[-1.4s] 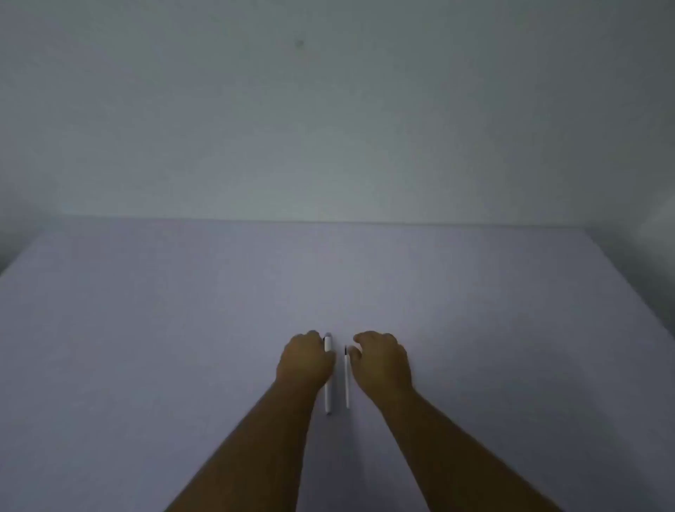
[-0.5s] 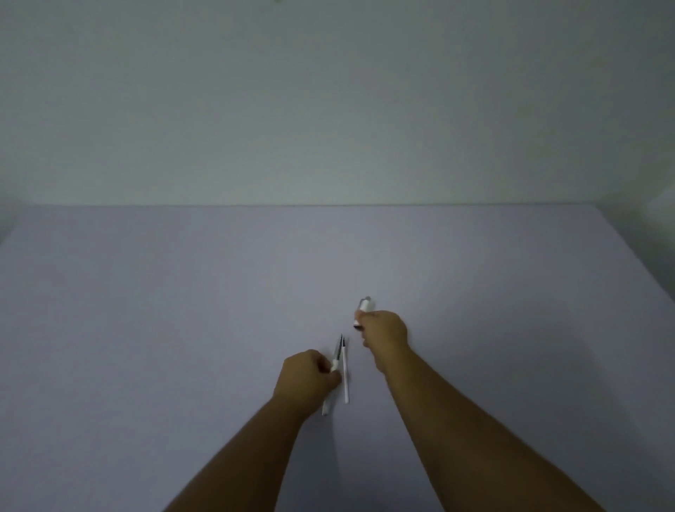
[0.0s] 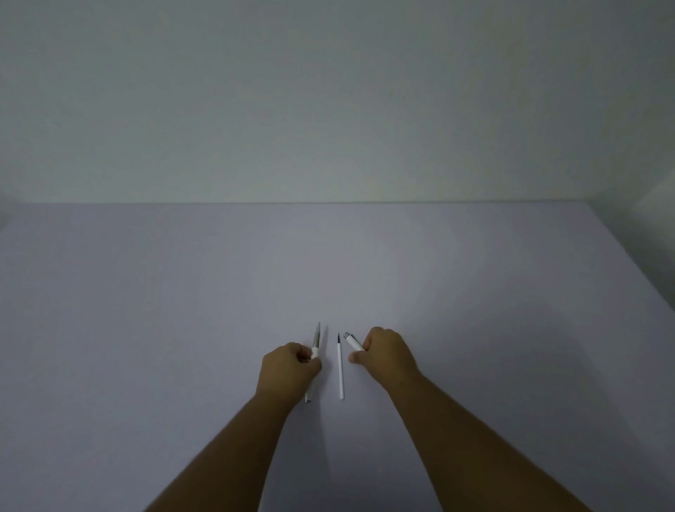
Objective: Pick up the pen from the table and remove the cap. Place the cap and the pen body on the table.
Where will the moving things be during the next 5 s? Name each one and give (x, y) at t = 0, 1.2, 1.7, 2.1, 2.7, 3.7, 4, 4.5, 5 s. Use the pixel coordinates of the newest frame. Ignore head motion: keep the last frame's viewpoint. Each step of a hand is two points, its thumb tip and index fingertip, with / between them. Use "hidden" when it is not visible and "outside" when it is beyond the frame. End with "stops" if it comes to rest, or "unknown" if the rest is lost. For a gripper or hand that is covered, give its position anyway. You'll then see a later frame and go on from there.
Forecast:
white pen barrel: (312, 375) (328, 366) (329, 369) (329, 371) (328, 373) (333, 368) (332, 367) (317, 376) (321, 385)
silver pen grip section: (316, 336) (339, 350) (342, 350) (339, 356) (339, 359) (351, 343) (350, 338) (367, 356) (362, 369)
left hand: (316, 356)/(312, 355) (330, 354)/(327, 358) (328, 357)/(325, 358) (330, 358)/(325, 360) (328, 362)/(324, 363) (332, 358)/(327, 362) (334, 360)/(334, 349) (321, 372)/(324, 365) (325, 378)/(326, 370)
right hand: (350, 355)/(368, 349) (336, 336)/(337, 342) (340, 346)/(336, 344) (336, 339)/(339, 346) (335, 344)/(338, 350) (347, 343)/(340, 336) (347, 338)/(344, 326) (360, 362)/(354, 356) (356, 373)/(355, 373)

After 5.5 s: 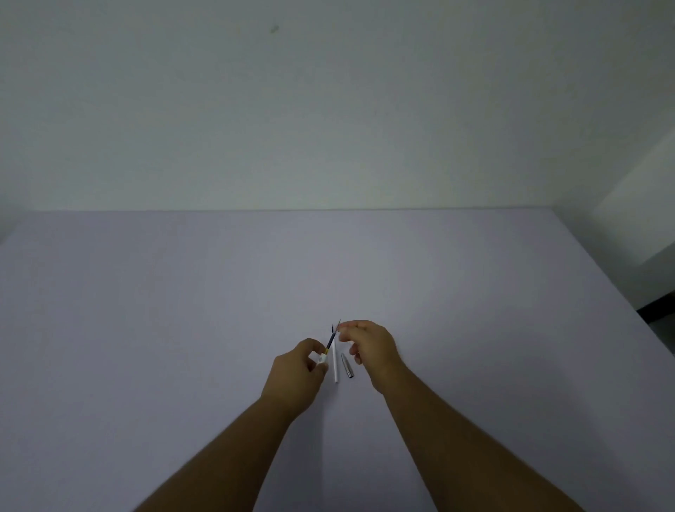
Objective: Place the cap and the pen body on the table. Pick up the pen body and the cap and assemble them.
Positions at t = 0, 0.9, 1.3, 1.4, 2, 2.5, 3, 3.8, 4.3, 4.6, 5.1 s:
white pen barrel: (321, 360) (323, 358) (322, 356) (320, 355) (305, 357) (313, 358) (319, 359) (316, 359) (320, 353) stops
silver pen grip section: (347, 366) (347, 366) (347, 366) (347, 366) (347, 366) (347, 366) (347, 366) (342, 307) (336, 317) (328, 330) (330, 332)
white ink refill: (334, 356) (334, 356) (334, 356) (334, 356) (323, 342) (322, 326) (323, 345) (323, 343) (326, 338) hidden hidden
translucent ink refill with dark tip: (331, 340) (372, 356) (366, 353) (366, 355) (368, 378) stops
left hand: (324, 356)/(324, 349) (325, 364)/(323, 360) (325, 361)/(321, 357) (323, 359)/(319, 356) (310, 359)/(305, 358) (319, 360)/(312, 359) (324, 359)/(318, 359) (322, 357)/(319, 342) (327, 352)/(321, 339) (326, 352)/(321, 348) (326, 351)/(321, 348)
right hand: (342, 329)/(338, 331) (366, 344)/(369, 354) (366, 345)/(374, 353) (365, 338)/(373, 345) (331, 346)/(334, 346) (328, 317)/(324, 326) (321, 331)/(325, 338) (346, 299)/(340, 308) (335, 309)/(335, 317) (327, 323)/(324, 323) (321, 321)/(334, 333)

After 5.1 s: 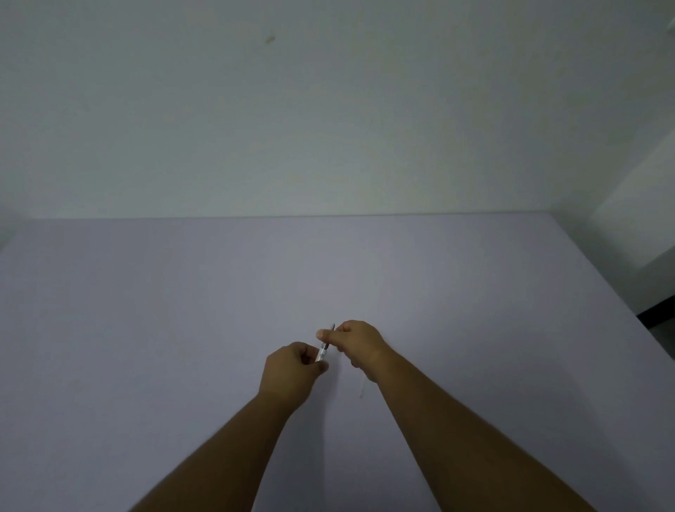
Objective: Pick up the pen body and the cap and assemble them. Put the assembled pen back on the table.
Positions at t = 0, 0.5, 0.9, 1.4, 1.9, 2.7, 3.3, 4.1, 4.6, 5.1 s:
white pen barrel: (320, 357) (314, 358) (322, 359) (322, 359) (325, 361) (330, 357) (323, 377) (309, 382) (319, 387) (323, 392)
white pen cap with clip: hidden hidden hidden hidden hidden hidden hidden (342, 341) (342, 316) (341, 325)
silver pen grip section: (327, 340) (322, 342) (329, 342) (329, 343) (332, 345) (338, 342) (335, 342) (320, 343) (329, 346) (333, 354)
left hand: (323, 359)/(318, 356) (319, 359)/(314, 356) (325, 361)/(319, 358) (326, 361)/(320, 359) (328, 363)/(322, 361) (333, 359)/(327, 358) (335, 361)/(327, 359) (323, 368)/(318, 365) (332, 371)/(326, 369) (336, 374)/(329, 374)
right hand: (318, 329)/(332, 341) (323, 332)/(320, 335) (317, 330)/(328, 345) (322, 333)/(324, 342) (320, 330)/(329, 346) (326, 329)/(337, 343) (331, 333)/(332, 339) (347, 340)/(354, 341) (342, 322)/(334, 322) (342, 331)/(333, 331)

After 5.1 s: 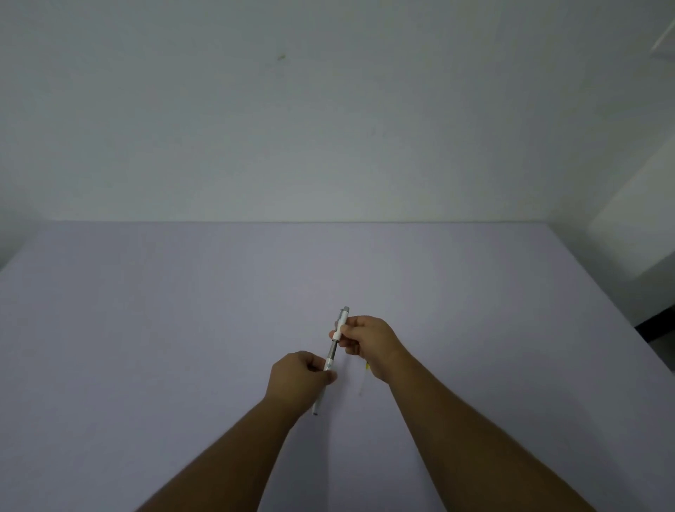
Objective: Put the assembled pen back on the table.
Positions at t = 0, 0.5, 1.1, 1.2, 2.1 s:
white pen cap with clip: (341, 323) (333, 334) (329, 341) stops
translucent ink refill with dark tip: (366, 372) (366, 372) (366, 372) (366, 372) (351, 353)
right hand: (341, 329)/(333, 328) (325, 332)/(327, 344) (363, 329)/(362, 340) (375, 341)/(376, 346) (348, 348)/(353, 355)

